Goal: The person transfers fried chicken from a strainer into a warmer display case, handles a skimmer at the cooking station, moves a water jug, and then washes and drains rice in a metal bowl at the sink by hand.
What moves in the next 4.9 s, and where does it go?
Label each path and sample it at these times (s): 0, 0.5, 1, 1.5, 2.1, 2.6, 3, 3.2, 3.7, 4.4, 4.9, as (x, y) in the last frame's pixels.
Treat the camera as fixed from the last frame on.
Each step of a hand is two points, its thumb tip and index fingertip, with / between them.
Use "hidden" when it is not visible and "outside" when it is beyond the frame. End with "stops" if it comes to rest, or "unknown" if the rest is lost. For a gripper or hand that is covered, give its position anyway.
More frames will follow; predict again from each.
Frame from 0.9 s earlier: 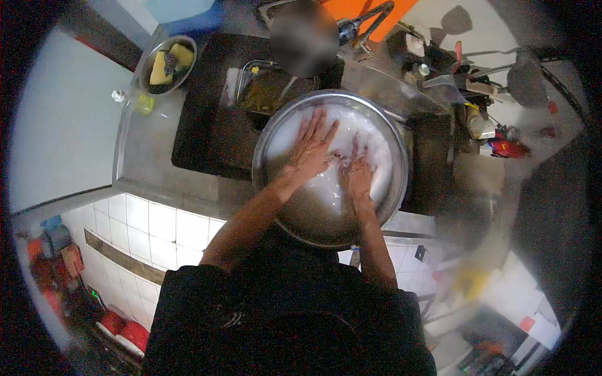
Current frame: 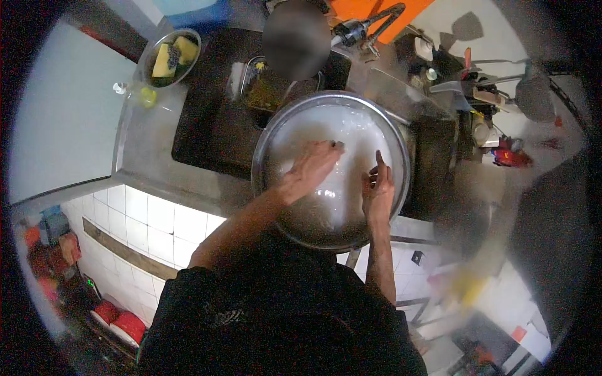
large metal bowl of rice: (332, 171) (331, 171) (333, 184) (335, 186) (335, 185) (336, 182) stops
left hand: (333, 163)/(336, 150) (274, 116)/(280, 115) (278, 129)/(288, 134) (279, 123)/(288, 120) (272, 112)/(285, 119) (268, 117)/(281, 118) (270, 119)/(281, 117) (271, 117)/(284, 117) (272, 117)/(286, 117) (280, 132)/(282, 117) (282, 133)/(285, 117)
right hand: (363, 180)/(378, 154) (378, 214)/(384, 207) (387, 231)/(398, 220) (396, 234)/(407, 223) (395, 234)/(408, 222) (396, 229)/(408, 213) (396, 225)/(412, 211) (398, 224)/(412, 211) (397, 221)/(416, 211) (395, 220)/(415, 206) (394, 217)/(416, 206)

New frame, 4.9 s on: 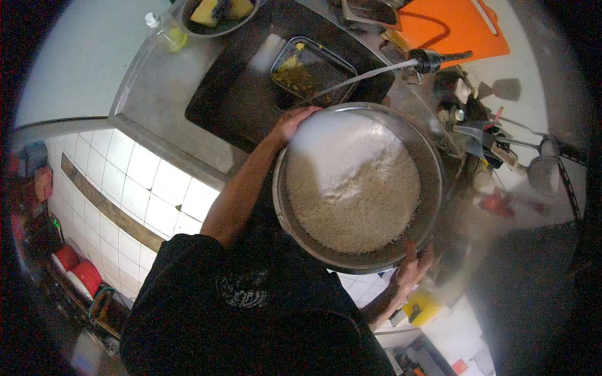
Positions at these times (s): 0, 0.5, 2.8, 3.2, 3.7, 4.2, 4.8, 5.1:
left hand: (312, 124)/(319, 109) (337, 134)/(338, 126) (336, 145)/(333, 128) (340, 144)/(336, 129) (337, 144)/(333, 129) (338, 142)/(337, 127) (347, 133)/(340, 109) (436, 77)/(427, 49)
right hand: (409, 239)/(424, 232) (394, 233)/(402, 230) (343, 186)/(343, 171) (341, 195)/(351, 173) (344, 180)/(351, 174) (352, 148)/(358, 140) (351, 195)/(355, 178) (351, 186)/(358, 170)

